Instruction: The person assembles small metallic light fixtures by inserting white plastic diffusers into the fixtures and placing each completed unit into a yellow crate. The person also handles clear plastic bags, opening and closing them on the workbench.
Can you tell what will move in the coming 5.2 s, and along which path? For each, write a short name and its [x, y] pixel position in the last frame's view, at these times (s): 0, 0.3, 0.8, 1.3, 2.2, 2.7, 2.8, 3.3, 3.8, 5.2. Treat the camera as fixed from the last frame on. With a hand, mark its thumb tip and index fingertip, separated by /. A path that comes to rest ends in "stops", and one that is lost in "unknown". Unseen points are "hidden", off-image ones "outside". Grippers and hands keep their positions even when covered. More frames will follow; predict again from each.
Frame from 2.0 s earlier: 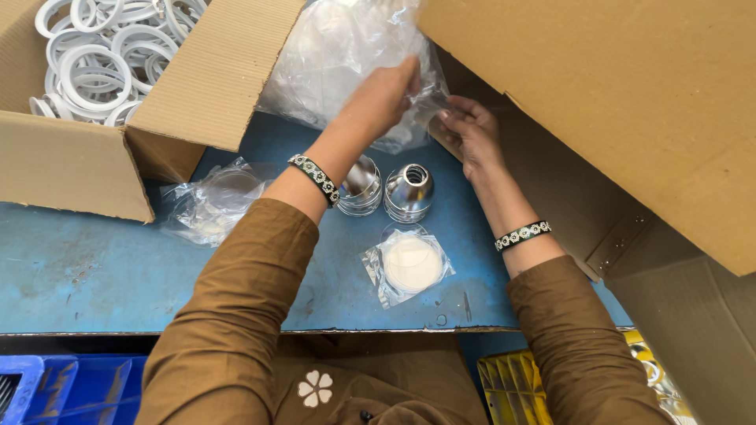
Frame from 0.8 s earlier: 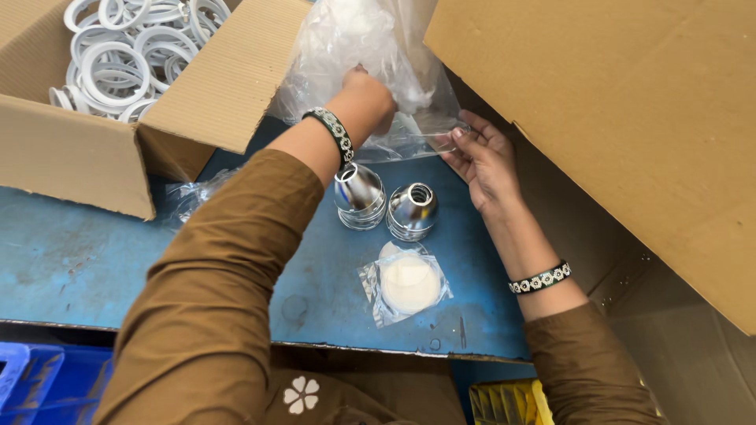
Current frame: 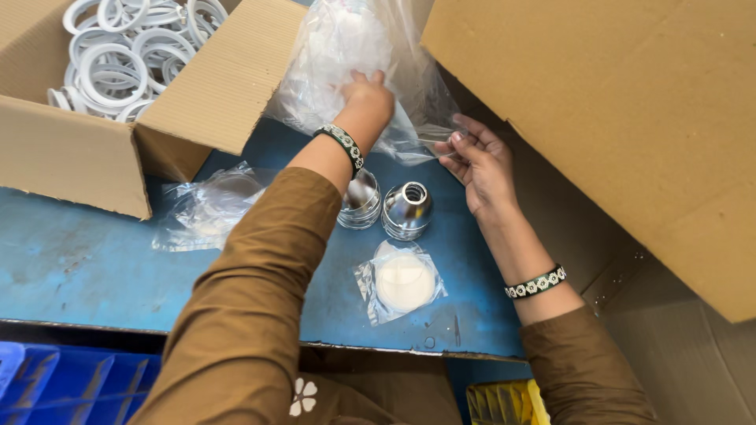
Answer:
large clear plastic bag: [360, 68] [365, 75] [361, 130] [361, 130] [361, 130] [361, 130] [361, 130] [361, 130] hidden hidden
silver reflector cup: [409, 204] [409, 204] [409, 204] [403, 216] [395, 206] [500, 292] [499, 312] [463, 346] [457, 361] outside
stack of silver reflector cups: [406, 216] [406, 216] [406, 216] [394, 232] [381, 240] [370, 265] stops
clear round diffuser disc: hidden hidden hidden hidden hidden hidden hidden [350, 389] [363, 423] outside
left hand: [376, 122]/[382, 100] [378, 128]/[380, 101] [401, 123]/[417, 114] [393, 325]/[382, 260] [392, 311]/[382, 261] [397, 296]/[386, 255] [395, 292]/[385, 253] [339, 384]/[359, 322] [338, 424]/[352, 395] outside
right hand: [456, 135]/[454, 118] [457, 144]/[461, 128] [486, 231]/[490, 209] [407, 237]/[414, 221] [396, 233]/[403, 220] [520, 346]/[505, 316] [516, 358]/[497, 335] [478, 397]/[457, 391] [468, 413]/[442, 407] outside

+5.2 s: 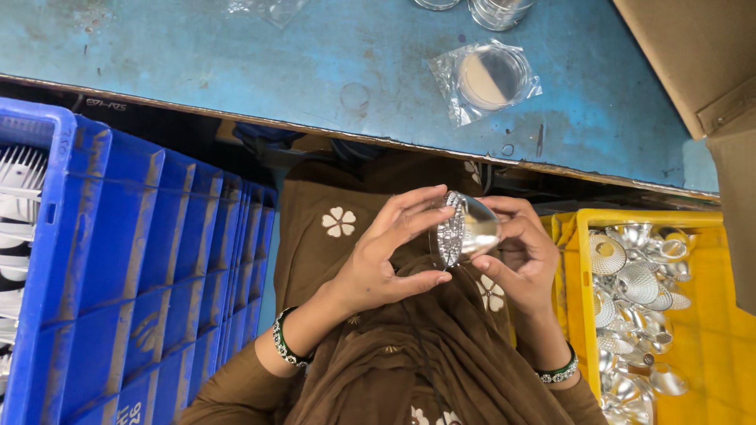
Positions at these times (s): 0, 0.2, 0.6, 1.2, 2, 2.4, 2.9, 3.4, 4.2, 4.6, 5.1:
silver reflector cup: [470, 228] [466, 229] [464, 236] [462, 240] [440, 240] [447, 232] [449, 231] [455, 227] [452, 245] [640, 275] [599, 367]
clear round diffuser disc: [446, 230] [442, 231] [440, 236] [440, 240] [426, 240] [446, 241] [450, 243] [457, 236] [451, 252] [638, 275] [598, 368]
left hand: [447, 281]/[451, 212] [445, 280]/[447, 211] [439, 280]/[441, 205] [436, 283]/[439, 209] [429, 280]/[435, 220] [443, 260]/[440, 223] [438, 249]/[444, 209] [447, 249]/[438, 204] [447, 252]/[452, 216] [446, 232]/[451, 198] [458, 246]/[466, 223]
right hand: [474, 259]/[484, 239] [469, 258]/[481, 240] [461, 268]/[478, 246] [458, 272]/[474, 250] [451, 277]/[477, 225] [442, 239]/[457, 200] [464, 242]/[467, 221] [486, 235]/[483, 219] [462, 247]/[471, 228] [661, 270]/[673, 266] [601, 353]/[604, 344]

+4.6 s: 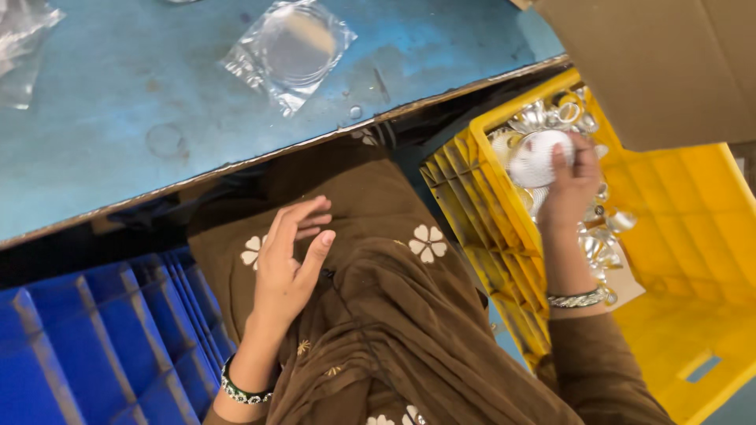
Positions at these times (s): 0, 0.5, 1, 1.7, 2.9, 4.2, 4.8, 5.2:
silver reflector cup: [541, 159] [564, 242] hidden hidden hidden hidden hidden hidden
clear round diffuser disc: [540, 161] [564, 243] hidden hidden hidden hidden hidden hidden
left hand: [332, 233]/[320, 197] [357, 236]/[354, 209] [372, 245]/[370, 218] [359, 243]/[357, 215] [363, 240]/[363, 209] [344, 251]/[341, 219] [347, 244]/[345, 211] [342, 238]/[339, 206]
right hand: [555, 146]/[563, 136] [560, 230]/[560, 220] [507, 160]/[502, 142] [546, 202]/[546, 175] [518, 175]/[518, 162] [495, 191]/[493, 169] [543, 258]/[539, 237] [572, 276]/[577, 253]

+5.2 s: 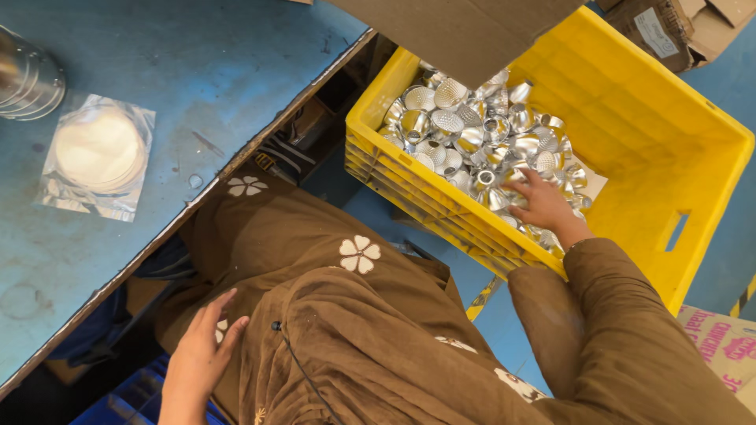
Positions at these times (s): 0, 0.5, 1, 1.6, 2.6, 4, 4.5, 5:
silver reflector cup: outside outside outside outside outside outside outside [159, 107]
clear round diffuser disc: hidden hidden hidden hidden hidden hidden [26, 216] [7, 286]
small clear packet of discs: [98, 156] [98, 156] [98, 156] [98, 156] [98, 156] [52, 169] [32, 214] outside
left hand: [247, 321]/[232, 291] [243, 321]/[230, 290] [228, 331]/[214, 299] [236, 315]/[222, 286] [146, 351]/[135, 327] [95, 187]/outside [87, 234]/outside [96, 291]/outside
right hand: [507, 209]/[501, 185] [438, 140]/[436, 120] [474, 152]/[469, 109] [494, 179]/[502, 140] outside [166, 35]/[140, 22] [172, 44]/[143, 30] [147, 112]/[115, 100]

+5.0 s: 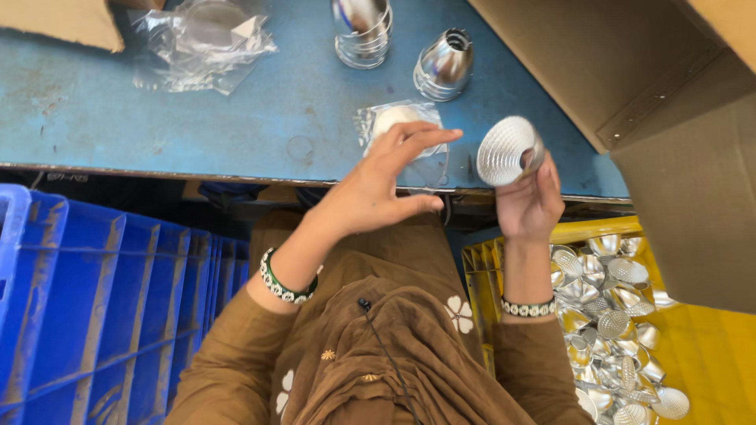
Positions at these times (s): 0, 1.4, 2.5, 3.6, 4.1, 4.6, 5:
silver reflector cup: [510, 151] [404, 242] [391, 246] [408, 249] [399, 242] [386, 259] [423, 264]
clear round diffuser disc: [423, 169] [391, 252] [387, 257] [421, 266] [413, 261] [399, 279] [421, 274]
left hand: [436, 212]/[452, 134] [401, 291]/[395, 226] [397, 294]/[392, 237] [407, 273]/[409, 235] [408, 270]/[394, 233] [405, 281]/[406, 248] [407, 268]/[403, 227]
right hand: [549, 165]/[528, 139] [437, 255]/[440, 257] [430, 262]/[432, 243] [423, 269]/[429, 240] [445, 257]/[440, 246] [407, 281]/[417, 256] [427, 279]/[429, 243]

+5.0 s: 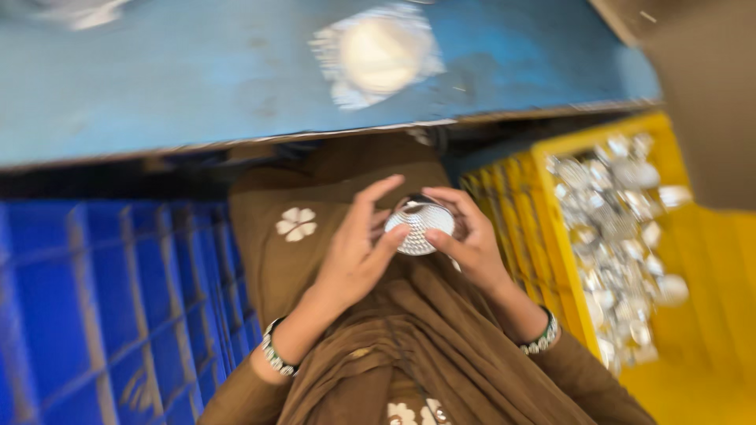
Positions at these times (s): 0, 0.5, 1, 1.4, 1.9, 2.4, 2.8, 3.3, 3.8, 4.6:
silver reflector cup: [421, 224] [607, 235] hidden hidden hidden hidden hidden hidden hidden hidden
silver reflector cup: outside outside outside outside outside outside outside [479, 153] [441, 146] [402, 199]
clear round diffuser disc: [421, 229] [607, 237] hidden hidden hidden hidden hidden hidden hidden hidden
clear round diffuser disc: hidden hidden [400, 54] [373, 16] [337, 189] [347, 181] [349, 180] [348, 150] [382, 192] [371, 205]
left hand: [403, 227]/[392, 179] [413, 217]/[416, 189] [412, 92]/[407, 2] [397, 50]/outside [294, 199]/[323, 131] [300, 188]/[340, 131] [300, 184]/[340, 133] [302, 165]/[326, 151] [391, 230]/[375, 154] [379, 248]/[361, 171]
right hand: [428, 233]/[426, 191] [593, 239]/[609, 238] [576, 210]/[585, 203] [562, 163]/[563, 153] outside outside outside [519, 120]/[490, 153] [481, 157]/[455, 161] [422, 229]/[432, 208]

